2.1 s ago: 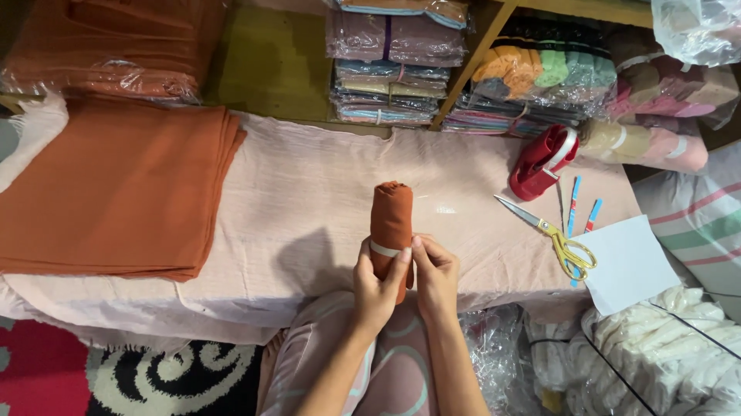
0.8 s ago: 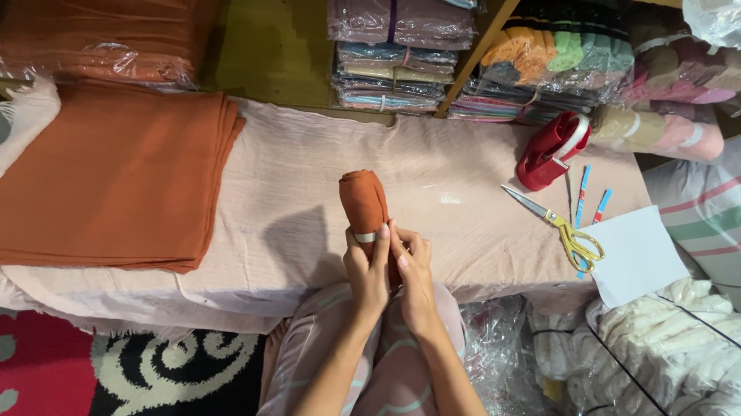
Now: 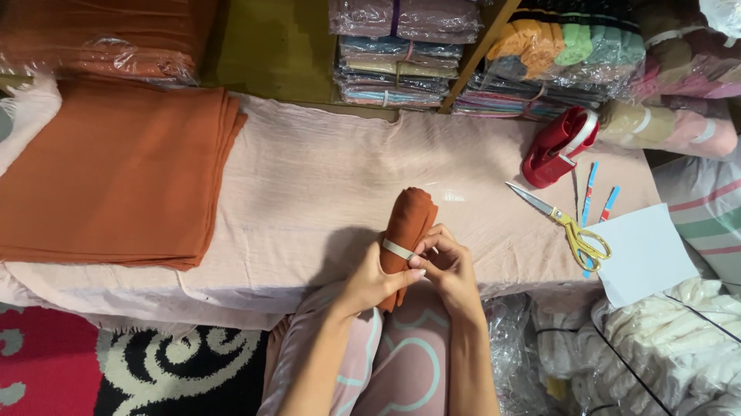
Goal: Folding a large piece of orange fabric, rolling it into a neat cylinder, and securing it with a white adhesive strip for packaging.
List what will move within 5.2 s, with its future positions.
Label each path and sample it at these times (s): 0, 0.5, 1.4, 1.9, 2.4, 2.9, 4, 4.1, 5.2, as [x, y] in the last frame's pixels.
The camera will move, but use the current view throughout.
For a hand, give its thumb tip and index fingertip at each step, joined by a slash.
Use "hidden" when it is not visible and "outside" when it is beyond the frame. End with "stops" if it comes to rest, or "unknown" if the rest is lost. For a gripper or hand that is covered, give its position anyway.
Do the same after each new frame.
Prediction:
rolled orange fabric: [403, 243] [412, 238] [414, 232] [419, 229] [407, 244] [402, 250] [410, 245] [409, 245] [395, 246]
white strip with blue backing: [398, 250] [417, 230] [419, 225] [422, 222] [414, 239] [421, 257] [415, 245] [414, 244] [397, 250]
left hand: [421, 271]/[410, 248] [422, 324]/[408, 207] [452, 297]/[412, 200] [431, 261]/[412, 217] [404, 262]/[409, 233] [422, 258]/[400, 242] [405, 240]/[411, 229] [414, 227]/[400, 221] [424, 243]/[400, 240]
right hand: [404, 258]/[411, 255] [419, 239]/[424, 238] [425, 234]/[430, 237] [426, 234]/[431, 239] [409, 244]/[413, 224] [426, 232]/[428, 241] [436, 227]/[421, 225] [435, 228]/[418, 225] [416, 234]/[421, 239]

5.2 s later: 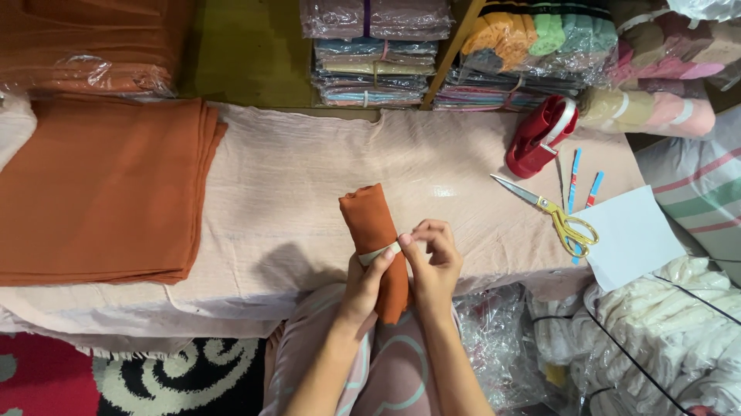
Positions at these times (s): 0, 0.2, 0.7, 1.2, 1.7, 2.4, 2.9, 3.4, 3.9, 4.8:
white strip with blue backing: [381, 253] [378, 253] [391, 246] [382, 244] [382, 238] stops
left hand: [406, 244]/[385, 241] [401, 246]/[393, 236] [380, 236]/[374, 217] [391, 241]/[386, 232] [381, 239]/[374, 235] stops
right hand: [399, 235]/[404, 240] [400, 239]/[398, 247] [402, 238]/[399, 251] [397, 237]/[397, 241] [536, 168]/[544, 165] [543, 147]/[550, 146] [560, 133]/[558, 139] [555, 142]/[551, 147] [554, 148]/[551, 155] [536, 149]/[540, 154]

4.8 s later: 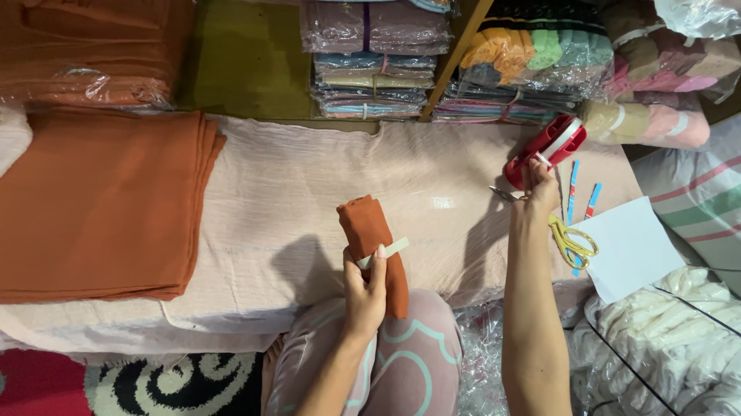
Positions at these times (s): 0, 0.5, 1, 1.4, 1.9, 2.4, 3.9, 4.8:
rolled orange fabric: [375, 253] [375, 254] [378, 255] [383, 253] [391, 255] [393, 259] [395, 264] [383, 269]
white strip with blue backing: [387, 251] [387, 251] [387, 252] [394, 252] [398, 253] [400, 258] [401, 262] [392, 266]
left hand: [382, 252]/[377, 247] [382, 253]/[378, 249] [385, 254]/[381, 250] [389, 253]/[387, 251] [397, 256]/[390, 257] [400, 255]/[394, 245] [401, 257]/[392, 238] [367, 259]/[409, 257]
right hand: [538, 156]/[542, 161] [539, 157]/[534, 168] [543, 157]/[542, 167] [494, 169]/[487, 178] [412, 247]/[423, 255] [418, 242]/[426, 263] [413, 261]/[425, 262] [399, 267]/[413, 271]

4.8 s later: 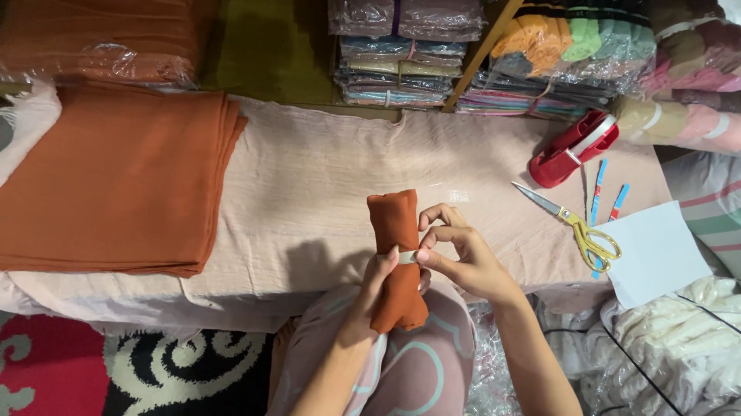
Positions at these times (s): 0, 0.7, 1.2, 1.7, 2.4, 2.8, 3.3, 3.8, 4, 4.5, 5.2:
rolled orange fabric: [397, 259] [396, 258] [404, 263] [404, 263] [402, 260] [390, 236] [375, 258] [382, 202] [304, 168] outside [231, 43]
white strip with blue backing: [406, 257] [410, 255] [413, 262] [410, 260] [410, 256] [399, 237] [378, 258] [386, 201] [305, 154] outside [249, 11]
left hand: [383, 247]/[425, 248] [406, 245]/[410, 260] [411, 250]/[417, 259] [401, 254]/[430, 246] [391, 249]/[426, 249] [393, 244]/[401, 231] [360, 229]/[373, 231] [397, 268]/[367, 220] [334, 246]/[291, 190] outside [250, 128]/[213, 75]
right hand: [414, 258]/[427, 263] [449, 251]/[454, 255] [425, 260]/[436, 262] [417, 259]/[431, 263] [413, 265]/[433, 251] [397, 288]/[412, 229] [406, 278]/[408, 269] [408, 247]/[408, 222] [347, 236]/[339, 192] outside [261, 33]/[262, 32]

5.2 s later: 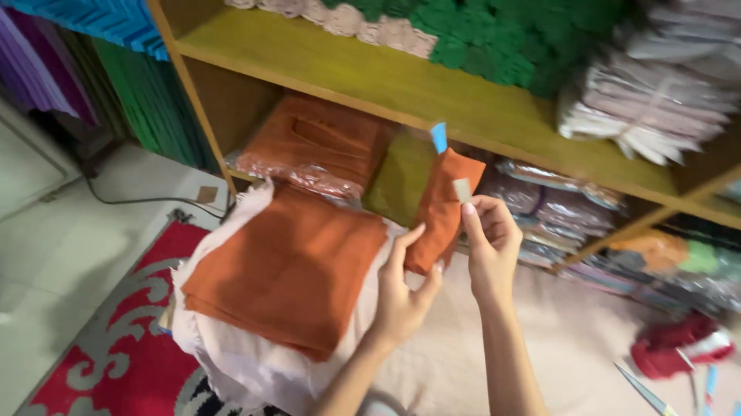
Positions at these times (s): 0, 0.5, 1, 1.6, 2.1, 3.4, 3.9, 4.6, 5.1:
rolled orange fabric: [445, 209] [539, 294] [530, 300] [524, 300] [520, 298] [506, 318] [499, 319] [507, 319] [510, 318]
white strip with blue backing: [462, 191] [553, 296] [522, 315] [501, 302] [500, 302] [455, 309] [453, 318] [480, 335] [499, 333]
left hand: [441, 270]/[427, 227] [525, 366]/[523, 319] [513, 370]/[533, 342] [512, 362]/[531, 350] [510, 363]/[527, 354] [459, 314]/[470, 318] [457, 315]/[468, 329] [497, 335]/[493, 339] [520, 353]/[497, 333]
right hand: [466, 206]/[465, 205] [556, 315]/[551, 311] [537, 324]/[539, 333] [513, 314]/[511, 286] [522, 310]/[498, 312] [467, 323]/[488, 288] [458, 320]/[482, 294] [476, 314]/[502, 286] [566, 309]/[512, 281]

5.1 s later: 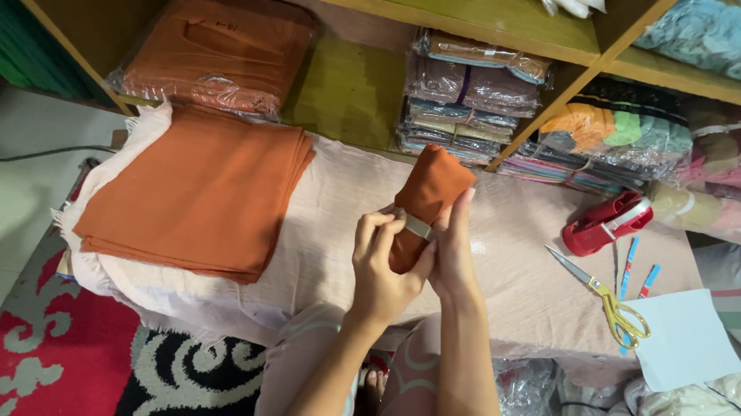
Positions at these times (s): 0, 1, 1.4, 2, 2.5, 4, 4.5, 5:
rolled orange fabric: [426, 210] [417, 209] [408, 222] [407, 233] [405, 236] [393, 224] stops
white strip with blue backing: [417, 226] [395, 223] [395, 226] [396, 228] hidden [394, 227] stops
left hand: [435, 240]/[411, 224] [405, 225]/[401, 228] [404, 232]/[396, 222] [400, 239]/[394, 226] [388, 227]/[393, 228] [378, 217]/[370, 204] stops
right hand: [475, 190]/[435, 178] [394, 221]/[391, 210] [392, 233]/[394, 224] [397, 236]/[399, 232] [383, 214]/[386, 220] [454, 195]/[447, 187] [496, 190]/[475, 208] [516, 192]/[500, 227]

